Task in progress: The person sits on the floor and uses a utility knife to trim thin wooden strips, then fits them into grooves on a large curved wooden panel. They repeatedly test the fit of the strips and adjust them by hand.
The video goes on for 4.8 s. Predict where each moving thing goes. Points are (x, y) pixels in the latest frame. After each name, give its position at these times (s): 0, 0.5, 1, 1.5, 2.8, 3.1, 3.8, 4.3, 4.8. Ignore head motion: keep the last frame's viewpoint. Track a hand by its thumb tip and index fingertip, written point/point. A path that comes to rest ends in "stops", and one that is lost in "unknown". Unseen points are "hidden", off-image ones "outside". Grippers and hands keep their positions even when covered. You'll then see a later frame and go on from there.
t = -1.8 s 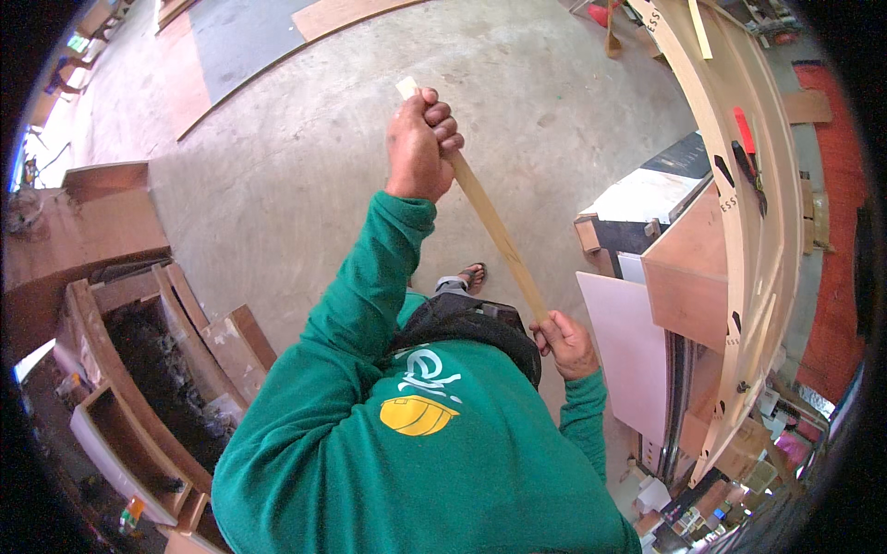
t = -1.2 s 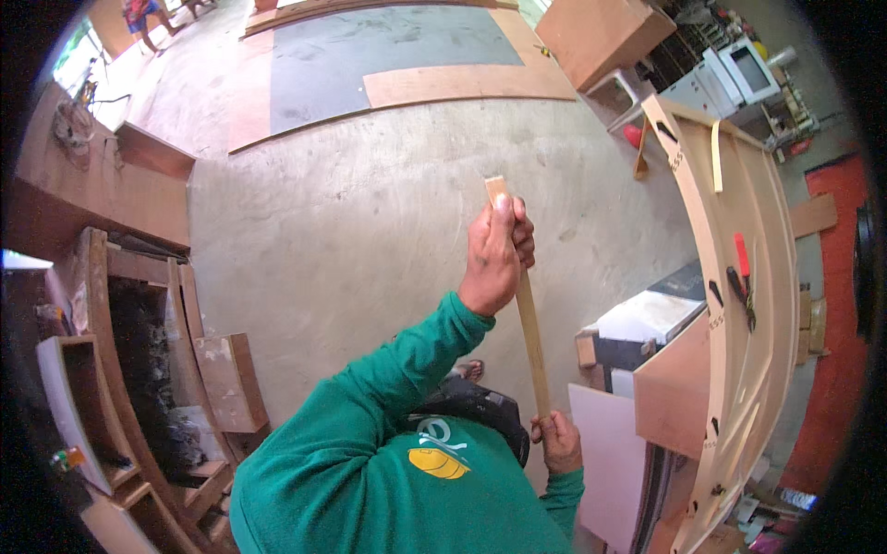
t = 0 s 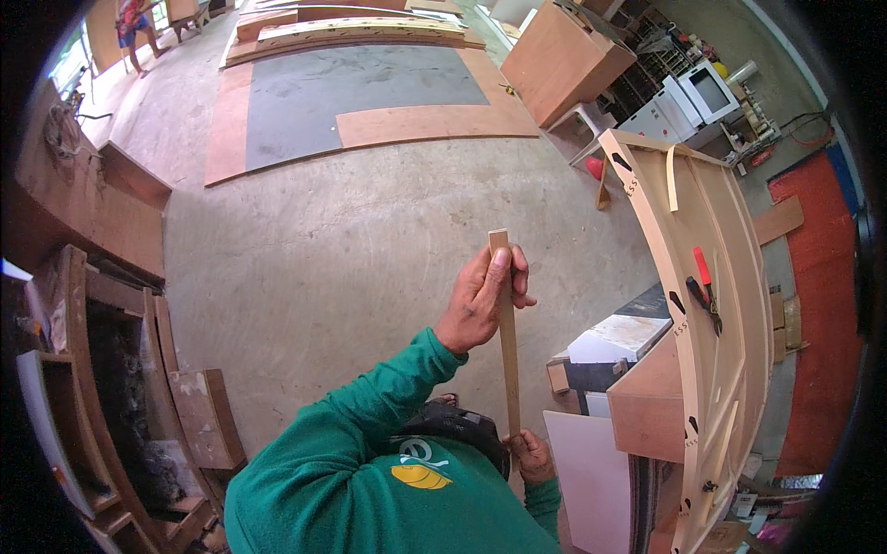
thin wooden edging strip: (509, 339) (509, 335) (510, 334) (504, 327) (452, 329) (444, 369) (418, 397) (423, 400) (507, 395)
left hand: (499, 248)/(522, 267) (504, 240)/(523, 261) (505, 238)/(521, 258) (495, 226)/(511, 249) (545, 328)/(514, 341) (525, 368)/(495, 374) (503, 393)/(484, 398) (504, 403)/(482, 415) (509, 397)/(492, 413)
right hand: (514, 436)/(504, 441) (512, 435)/(502, 439) (514, 439)/(503, 441) (516, 437)/(506, 441) (545, 373)/(546, 336) (533, 407)/(540, 364) (525, 413)/(516, 394) (517, 408)/(508, 398) (520, 406)/(512, 393)

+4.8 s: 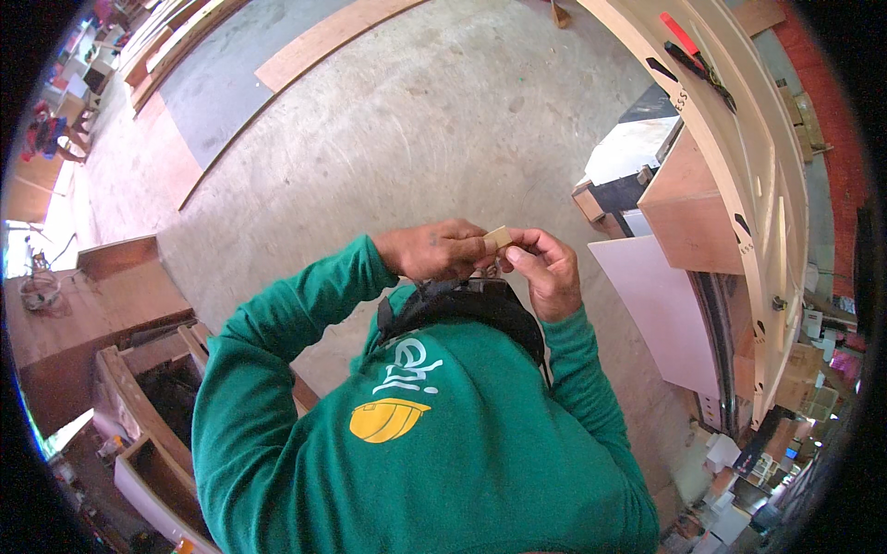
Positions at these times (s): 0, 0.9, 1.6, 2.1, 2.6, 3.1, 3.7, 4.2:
thin wooden edging strip: (495, 240) (484, 120) (482, 129) (460, 137) (451, 133) (393, 134) (420, 163) (455, 163)
left hand: (492, 242)/(486, 267) outside outside/(438, 18) (342, 12)/(391, 34) (333, 10)/(376, 27) (227, 41)/(237, 49) (196, 49)/(203, 57) (241, 12)/(254, 7)
right hand: (515, 248)/(504, 235) (516, 209)/(510, 212) (539, 244)/(532, 261) (542, 260)/(533, 270) (536, 251)/(532, 265) (537, 241)/(525, 249) (545, 243)/(532, 248) (555, 248)/(541, 257)

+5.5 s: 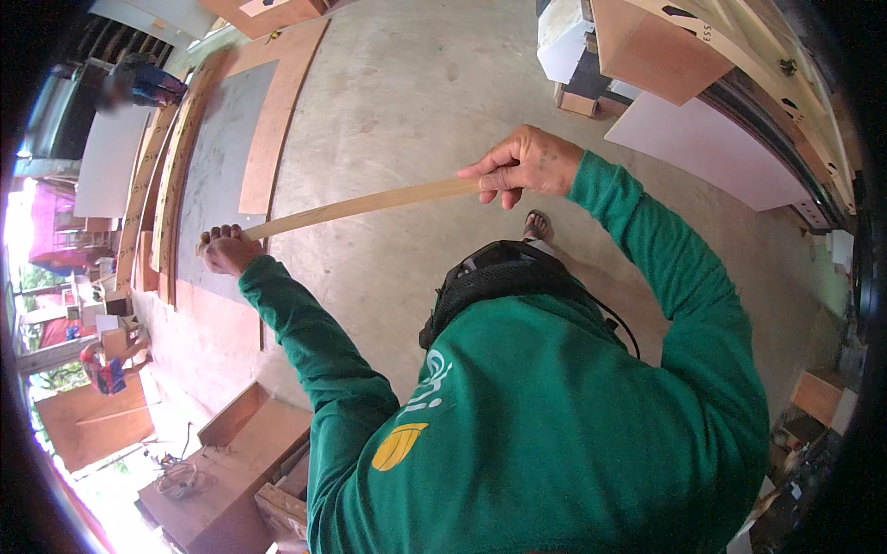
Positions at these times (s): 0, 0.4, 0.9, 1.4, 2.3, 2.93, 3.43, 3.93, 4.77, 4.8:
thin wooden edging strip: (358, 205) (342, 202) (304, 349) (319, 289) (410, 189) (508, 168) (540, 93) (405, 172) (231, 277) (223, 274)
black and yellow utility knife: (787, 66) (787, 66) (787, 66) (787, 66) (787, 66) (787, 66) (787, 66) (662, 55) (234, 234) (227, 235)
left hand: (207, 237)/(205, 231) (180, 240)/(182, 238) (132, 438)/(141, 445) (153, 363)/(164, 367) (492, 203)/(496, 186) (598, 144)/(592, 153) (541, 110)/(538, 125) (407, 187)/(425, 209) (238, 291)/(258, 297) (226, 288)/(246, 294)
right hand: (482, 185)/(462, 175) (482, 179)/(480, 183) (509, 233)/(506, 222) (462, 236)/(470, 235) (501, 207)/(498, 192) (604, 159)/(605, 143) unknown

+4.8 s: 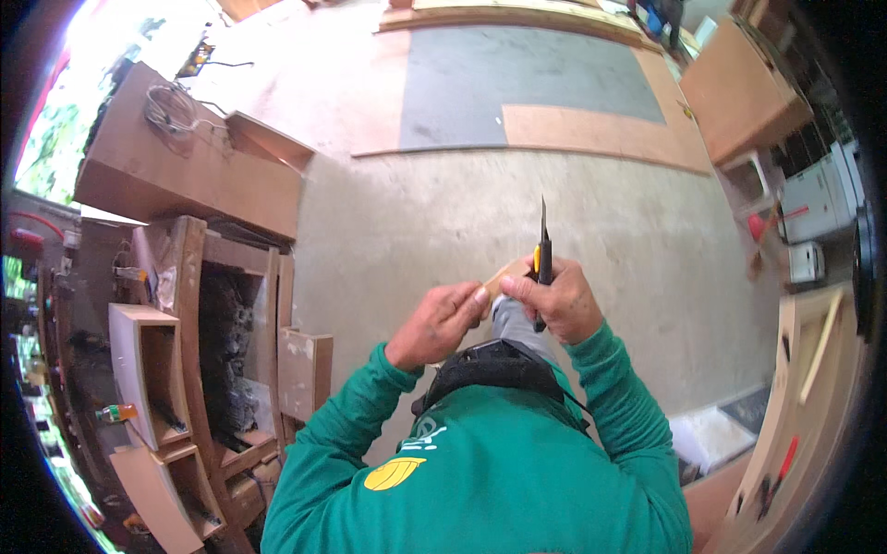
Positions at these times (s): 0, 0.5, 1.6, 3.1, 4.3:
thin wooden edging strip: (499, 281) (381, 111) outside outside outside
black and yellow utility knife: (543, 259) (399, 104) outside outside outside
left hand: (483, 296)/(476, 319) (379, 117)/(383, 134) outside outside outside
right hand: (509, 286)/(508, 288) (387, 102)/(391, 104) outside outside outside

